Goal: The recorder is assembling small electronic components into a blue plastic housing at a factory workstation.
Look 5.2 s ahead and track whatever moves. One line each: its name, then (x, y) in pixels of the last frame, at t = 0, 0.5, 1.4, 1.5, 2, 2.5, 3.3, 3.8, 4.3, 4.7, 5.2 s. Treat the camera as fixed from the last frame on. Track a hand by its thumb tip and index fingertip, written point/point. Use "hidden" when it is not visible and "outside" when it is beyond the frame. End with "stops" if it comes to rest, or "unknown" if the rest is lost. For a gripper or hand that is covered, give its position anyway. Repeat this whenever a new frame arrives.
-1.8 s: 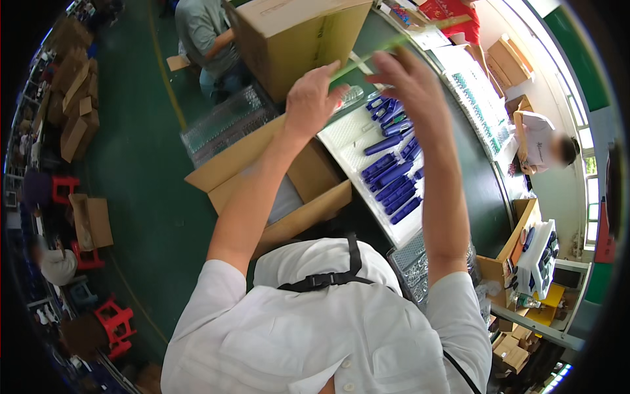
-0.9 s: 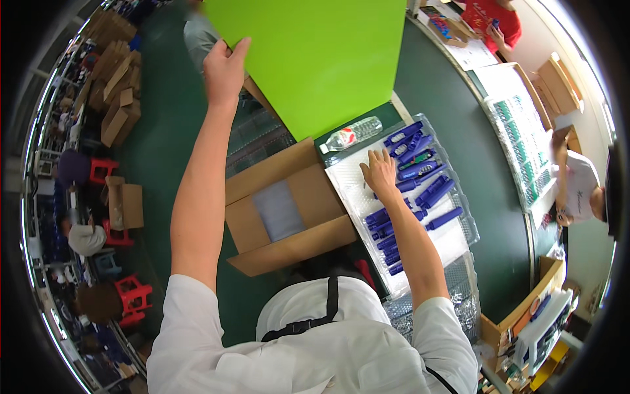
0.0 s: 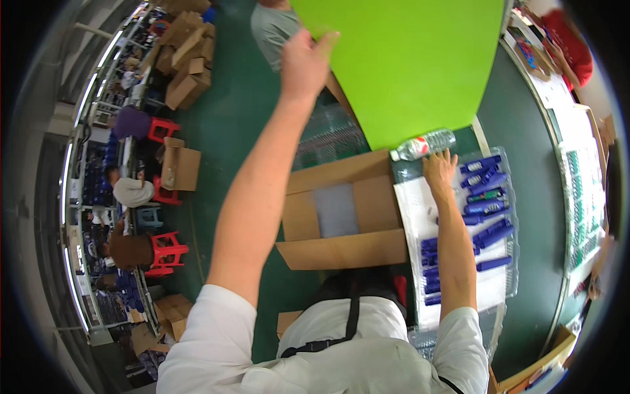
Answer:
lime green divider board: (408, 61) (402, 59) (383, 51) (390, 50) (389, 44) stops
red plastic stool: (400, 291) (400, 291) (381, 336) (379, 339) (380, 342) (385, 330) hidden hidden hidden (399, 310) (399, 310)
open cardboard box of blue housings: (337, 210) (337, 210) (337, 210) (337, 210) (337, 210) (337, 210) (337, 210) (337, 210) (337, 210) (337, 210) (340, 228)
left hand: (335, 31)/(330, 31) (333, 45)/(320, 54) (327, 33)/(318, 21) (331, 34)/(320, 21) (333, 143)/(318, 118) (363, 289)/(373, 284) (370, 293)/(368, 284) (367, 288)/(366, 280) (377, 284)/(379, 277) (396, 299)/(402, 292) (338, 256)/(332, 243)
right hand: (425, 158)/(432, 154) (441, 236)/(448, 224) (348, 352)/(350, 351) (347, 352)/(348, 352) (352, 349)/(352, 348) (371, 348)/(369, 349) (350, 356)/(348, 358) (352, 351)/(352, 353) (352, 365)/(354, 366) (384, 357)/(389, 356) (396, 360)/(400, 357)

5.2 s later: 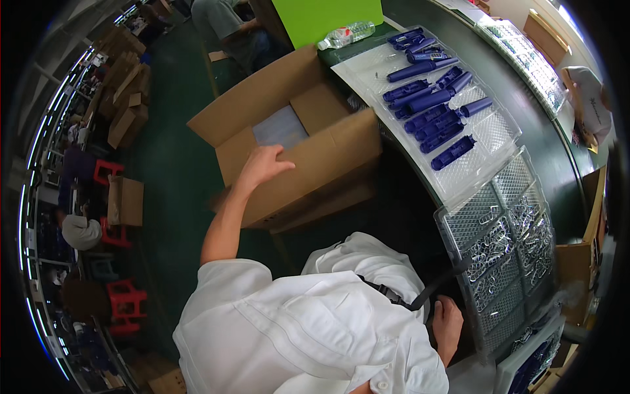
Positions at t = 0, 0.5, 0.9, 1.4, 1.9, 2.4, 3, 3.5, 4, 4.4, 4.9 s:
open cardboard box of blue housings: (285, 138) (295, 155) (289, 161) (301, 152) stops
white foam sheet: (281, 129) (281, 129) (279, 137) (259, 176) (377, 260) outside (407, 344) hidden hidden hidden hidden
blue plastic housing: hidden hidden hidden hidden hidden hidden (313, 140) (459, 229) (449, 237) (476, 243) (508, 266)
chrome oval button frame: hidden hidden hidden hidden hidden hidden hidden hidden (527, 244) (534, 264) (509, 284)
left hand: (292, 165)/(280, 156) (322, 213)/(324, 203) (283, 154)/(282, 148) (243, 157)/(223, 150) (309, 175)/(317, 163) (297, 127)/(291, 120) (318, 127)/(326, 134) (459, 207)/(470, 235) (451, 216)/(460, 243) (482, 221)/(487, 246) (506, 282)/(513, 268)
right hand: (440, 304)/(442, 299) (341, 204)/(338, 182) (348, 216)/(338, 192) (336, 220)/(343, 181) (423, 268)/(429, 256) outside (403, 353)/(403, 354) (519, 293)/(524, 288) (526, 247)/(528, 242) (540, 264)/(537, 260) (502, 292)/(513, 285)

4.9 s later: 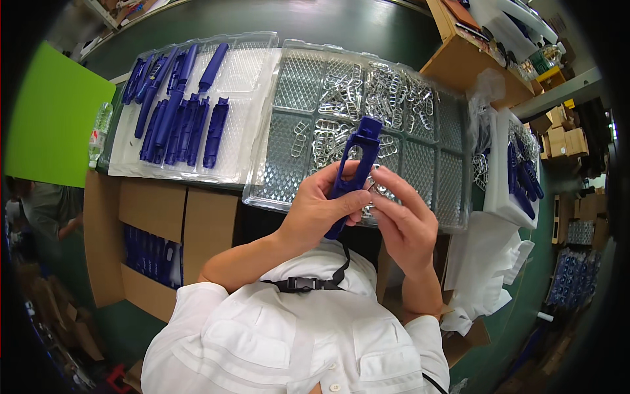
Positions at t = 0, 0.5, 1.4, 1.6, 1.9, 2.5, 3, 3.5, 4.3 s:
blue plastic housing: (352, 175) (355, 174) (353, 205) (354, 204) (352, 200) (357, 209) (391, 220) (399, 190) (397, 212)
chrome oval button frame: (372, 192) (375, 200) (355, 202) (351, 206) (349, 204) (354, 209) (394, 218) (405, 189) (397, 218)
left hand: (366, 194)/(367, 166) (364, 201)/(363, 174) (337, 217)/(360, 195) (337, 218)/(358, 196) (338, 218)/(354, 199) (357, 211)/(354, 224) (369, 237)/(379, 202) (387, 212)/(394, 175) (381, 226)/(386, 216)
right hand: (376, 203)/(375, 192) (384, 207)/(382, 193) (372, 198)/(373, 189) (370, 197)/(371, 190) (363, 194)/(374, 183) (361, 199)/(372, 189) (402, 215)/(418, 196) (404, 193)/(411, 168) (393, 221)/(402, 194)

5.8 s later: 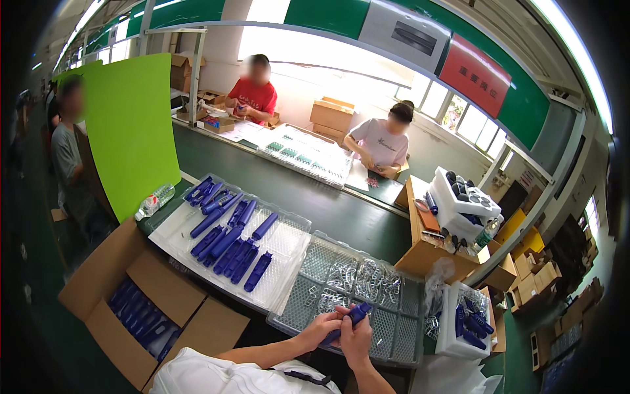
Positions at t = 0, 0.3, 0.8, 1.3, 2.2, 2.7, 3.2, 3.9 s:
blue plastic housing: (348, 321) (340, 321) (359, 325) (295, 319) (301, 331) (327, 339) (331, 345) (330, 346)
chrome oval button frame: hidden hidden hidden hidden (370, 297) (352, 328) (338, 331) (335, 335)
left hand: (343, 321)/(351, 319) (339, 319)/(344, 322) (366, 316)/(368, 320) (323, 312)/(330, 314) (301, 309)/(318, 315) (323, 326)/(338, 326) (324, 337)/(338, 333) (327, 345)/(334, 342)
right hand: (347, 317)/(351, 308) (346, 323)/(342, 315) (378, 323)/(374, 321) (464, 299)/(458, 302) (373, 296)/(373, 293) (362, 324)/(364, 314) (348, 331)/(353, 327) (347, 331)/(353, 323)

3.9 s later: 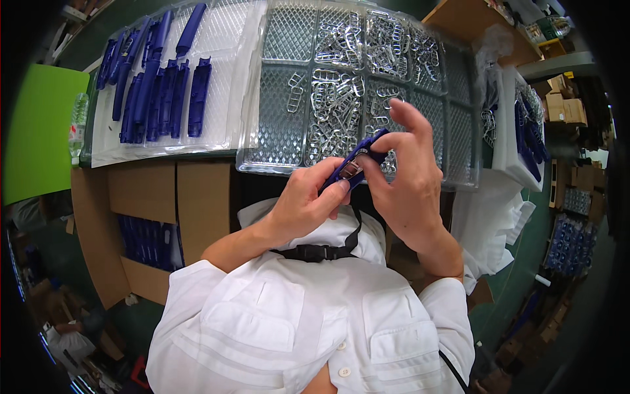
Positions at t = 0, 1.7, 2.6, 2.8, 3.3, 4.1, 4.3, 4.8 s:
blue plastic housing: (352, 167) outside outside stops
blue plastic housing: hidden hidden (171, 237) (171, 242) (147, 250) (392, 170) (393, 174) (382, 178)
chrome oval button frame: (351, 169) outside hidden hidden hidden hidden hidden hidden
chrome oval button frame: hidden hidden (405, 58) (393, 52) (428, 69) (409, 171) (394, 179) (382, 177)
left hand: (344, 184)/(355, 173) outside (159, 239)/(151, 235) (172, 245)/(159, 238) (150, 245)/(149, 243) (377, 196)/(394, 166) (373, 197)/(392, 172) (363, 195)/(378, 172)
right hand: (372, 154)/(381, 138) (425, 162)/(433, 146) (391, 61)/(394, 58) (385, 55)/(385, 50) (427, 67)/(423, 58) (436, 174)/(442, 167) (419, 178)/(425, 169) (407, 167)/(410, 164)

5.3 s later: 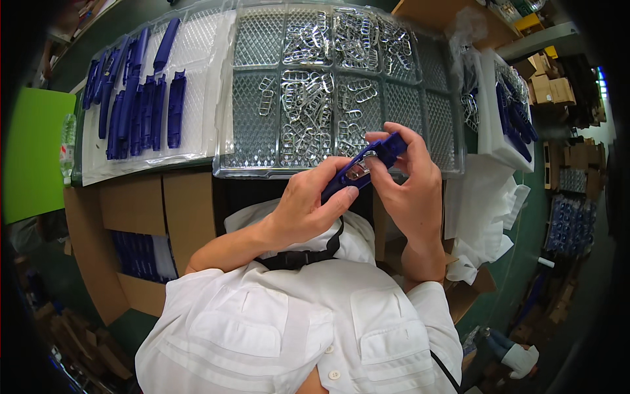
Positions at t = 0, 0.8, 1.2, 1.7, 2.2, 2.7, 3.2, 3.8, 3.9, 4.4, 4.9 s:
blue plastic housing: (362, 169) (368, 189) (356, 154) outside outside outside hidden hidden hidden hidden hidden
blue plastic housing: hidden hidden hidden hidden hidden (149, 249) (128, 268) (341, 176) (347, 179) (344, 178) (352, 171)
chrome oval button frame: (359, 169) (380, 182) (365, 159) outside hidden hidden hidden hidden hidden hidden hidden
chrome oval button frame: hidden hidden hidden hidden hidden hidden (398, 92) (357, 173) (357, 175) (345, 180) (347, 174)
left hand: (346, 187)/(353, 167) (330, 201)/(345, 160) (322, 162)/(336, 124) outside (107, 220)/(98, 213) (158, 251)/(148, 248) (136, 267)/(131, 265) (319, 185)/(349, 165) (325, 200)/(355, 173) (326, 202)/(348, 177) (343, 185)/(349, 180)
right hand: (370, 157)/(387, 139) (388, 185)/(417, 182) (400, 156)/(421, 141) (420, 159)/(429, 146) (357, 46)/(354, 36) (379, 45)/(374, 34) (406, 88)/(403, 75) (376, 164)/(384, 153) (375, 170)/(382, 159) (364, 168)/(371, 165) (360, 166)/(367, 143)

